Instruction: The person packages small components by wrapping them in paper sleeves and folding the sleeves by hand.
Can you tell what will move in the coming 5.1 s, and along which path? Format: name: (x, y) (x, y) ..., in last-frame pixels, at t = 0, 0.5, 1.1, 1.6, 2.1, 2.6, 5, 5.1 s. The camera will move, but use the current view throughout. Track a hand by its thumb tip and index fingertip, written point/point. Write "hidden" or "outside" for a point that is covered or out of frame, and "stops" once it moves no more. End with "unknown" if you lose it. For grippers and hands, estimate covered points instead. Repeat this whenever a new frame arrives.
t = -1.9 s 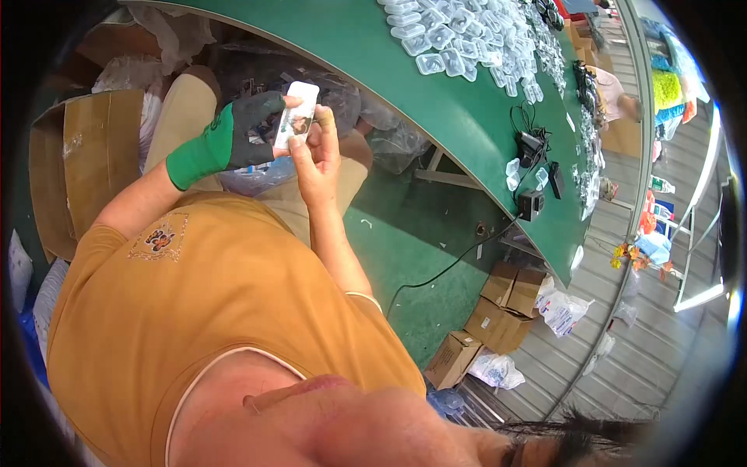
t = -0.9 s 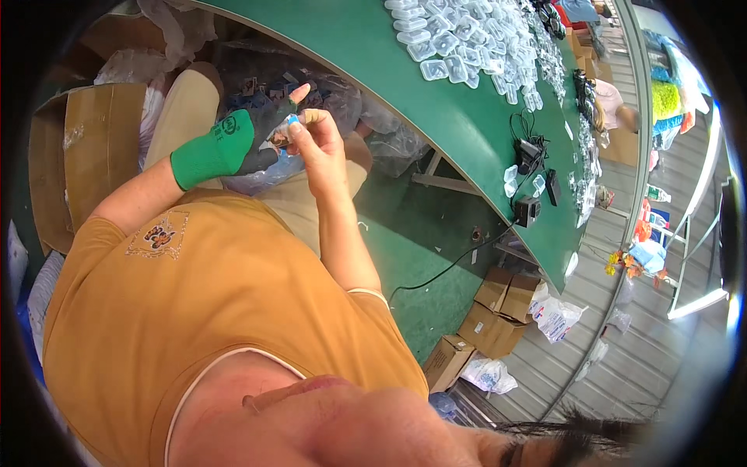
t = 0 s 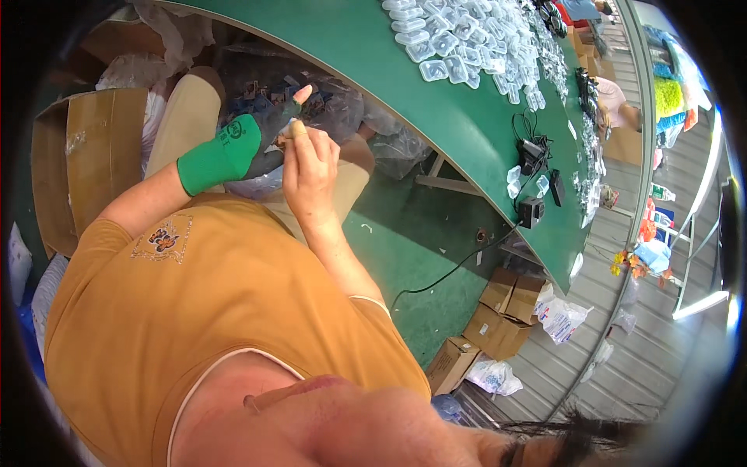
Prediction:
small printed paper box: hidden hidden outside (272, 29) (288, 110) (286, 97) (289, 133) (291, 131)
left hand: (281, 145)/(307, 88) (281, 154)/(300, 93) (250, 62)/(255, 21) (244, 46)/(257, 30) (269, 119)/(284, 80) (279, 125)/(283, 86) (285, 145)/(310, 83) (286, 145)/(311, 81)
right hand: (294, 140)/(296, 120) (285, 144)/(287, 125) (324, 142)/(317, 135) (298, 128)/(290, 123) (300, 112)/(296, 111) (383, 77)/(403, 65) (312, 130)/(310, 122) (316, 130)/(313, 122)

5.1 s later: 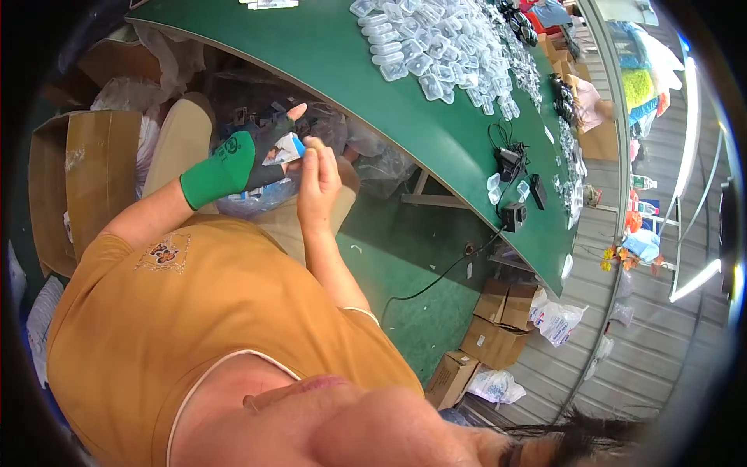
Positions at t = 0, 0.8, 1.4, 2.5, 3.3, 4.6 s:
small printed paper box: (285, 151) (285, 153) (329, 113) (289, 135) (269, 134) hidden
small printed paper box: outside outside outside outside outside (285, 99)
left hand: (279, 164)/(301, 104) (285, 168)/(306, 108) (285, 134)/(289, 71) (279, 149)/(295, 102) (270, 147)/(281, 83) (252, 98)/(258, 93)
right hand: (307, 150)/(304, 143) (302, 152)/(304, 144) (321, 134)/(333, 124) (314, 122)/(301, 116) (306, 137)/(306, 123) (310, 111)/(297, 102)

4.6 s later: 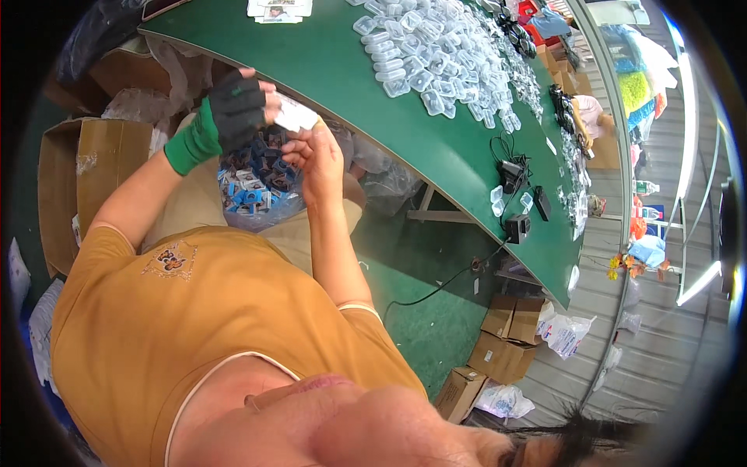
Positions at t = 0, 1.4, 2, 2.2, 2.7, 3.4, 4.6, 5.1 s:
small printed paper box: (292, 113) (291, 140) (281, 161) (281, 159) (282, 152) (279, 164) (273, 174) (268, 183)
left hand: (260, 113)/(266, 109) (284, 156)/(295, 118) (288, 174)/(297, 139) (292, 175)/(296, 135) (281, 171)/(286, 138) (282, 176)/(301, 124) (271, 188)/(299, 124) (264, 201)/(305, 144)
right hand: (316, 127)/(303, 118) (322, 135)/(333, 123) (300, 155)/(298, 134) (296, 155)/(300, 131) (294, 165)/(300, 149) (293, 158)/(291, 152) (286, 155)/(280, 155) (279, 169)/(275, 165)

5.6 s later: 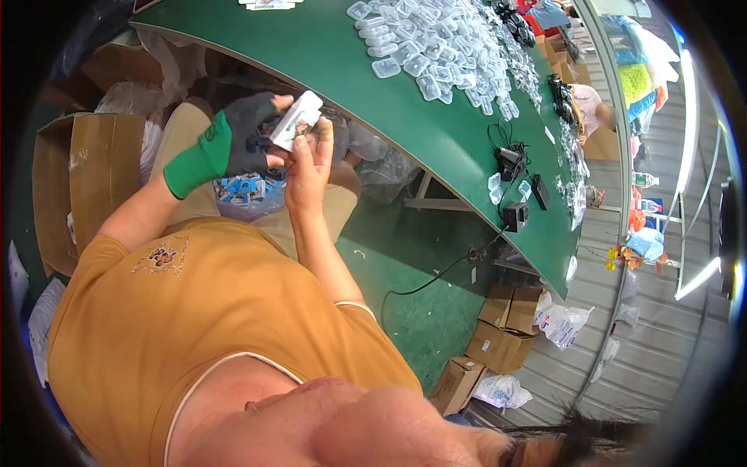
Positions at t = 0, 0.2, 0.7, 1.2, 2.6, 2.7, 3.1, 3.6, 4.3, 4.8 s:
small printed paper box: (296, 121) (284, 127) (275, 137) (271, 151) (269, 151) (269, 154) (262, 153) hidden hidden hidden
small printed paper box: outside outside outside outside outside outside outside outside (261, 104) (253, 125)
left hand: (273, 149)/(282, 91) (271, 157)/(282, 110) (273, 156)/(279, 124) (268, 162)/(286, 107) (267, 163)/(282, 103) (267, 163)/(281, 103) (267, 163)/(276, 102) (261, 68)/(271, 25) (239, 111)/(254, 100) (251, 136)/(263, 94)
right hand: (297, 138)/(315, 115) (280, 149)/(298, 118) (278, 145)/(287, 131) (276, 140)/(279, 140) (285, 152)/(283, 143) (282, 156)/(282, 144) (265, 160)/(269, 142) (310, 146)/(308, 136) (276, 116)/(269, 108) (278, 128)/(270, 122)

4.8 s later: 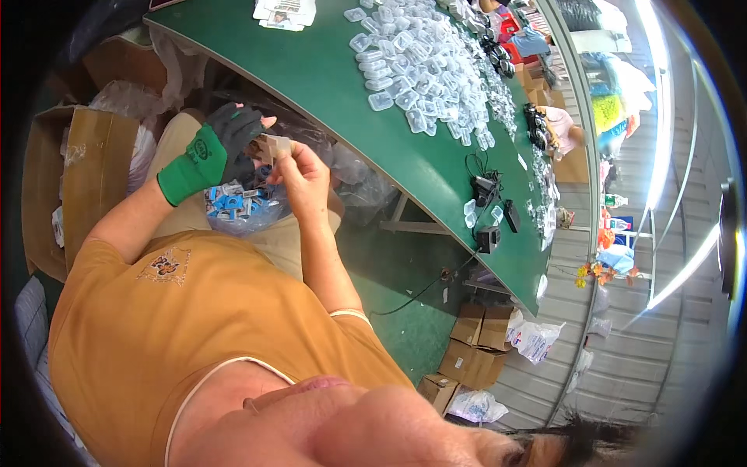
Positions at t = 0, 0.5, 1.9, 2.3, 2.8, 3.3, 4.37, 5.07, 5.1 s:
small printed paper box: (271, 149) (259, 137) (295, 146) (294, 144) (296, 152) (291, 164) (284, 165) (275, 175) (275, 175)
small clear plastic case: (381, 102) hidden (325, 130) (318, 150) (319, 153) (311, 162) hidden hidden hidden
left hand: (253, 156)/(271, 117) (259, 155)/(264, 128) (292, 159)/(307, 119) (277, 153)/(299, 118) (278, 164)/(300, 129) (281, 178)/(301, 137) (272, 186)/(284, 151) (270, 188)/(298, 142) (271, 188)/(299, 143)
right hand: (281, 151)/(274, 144) (353, 110)/(382, 98) (324, 145)/(344, 119) (325, 156)/(327, 142) (321, 157)/(332, 148) (313, 157)/(319, 152) (317, 164)/(309, 151) (286, 168)/(287, 165) (286, 169)/(287, 166)

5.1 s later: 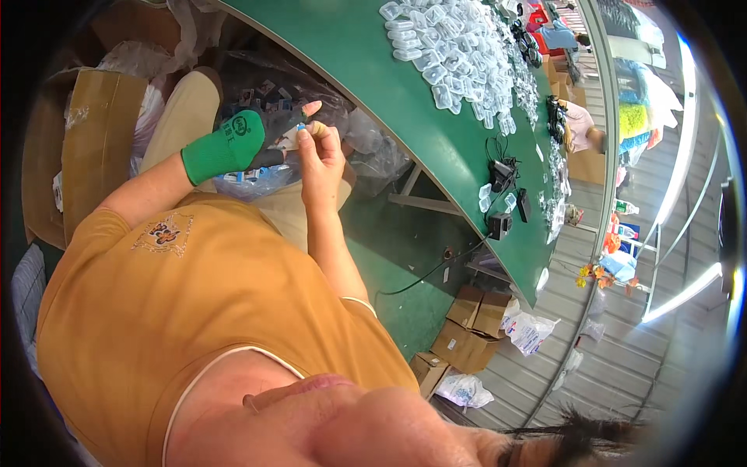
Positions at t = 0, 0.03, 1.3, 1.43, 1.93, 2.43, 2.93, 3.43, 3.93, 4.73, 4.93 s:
small printed paper box: (289, 138) (291, 138) (327, 100) (309, 99) (297, 107) (285, 121) (274, 124) hidden hidden hidden hidden
small printed paper box: outside outside outside outside outside outside outside outside (302, 74) (283, 96) (279, 96)
small clear plastic case: (407, 55) (407, 55) (407, 55) (407, 55) (407, 55) (407, 55) (407, 55) (407, 55) (407, 55) (410, 52) (377, 73)
left hand: (283, 151)/(316, 106) (284, 151)/(317, 106) (290, 116)/(303, 55) (287, 132)/(306, 76) (287, 136)/(302, 94) (278, 128)/(312, 76) (276, 137)/(294, 78) (293, 14)/outside (268, 74)/(283, 66) (276, 115)/(278, 81) (273, 118)/(277, 82)
right hand: (301, 132)/(303, 129) (301, 132)/(303, 129) (322, 115)/(334, 106) (303, 118)/(332, 95) (303, 119)/(311, 100) (294, 117)/(298, 114) (291, 130)/(291, 121) (313, 132)/(312, 120) (308, 109)/(298, 100) (382, 57)/(411, 49) (347, 85)/(376, 69)

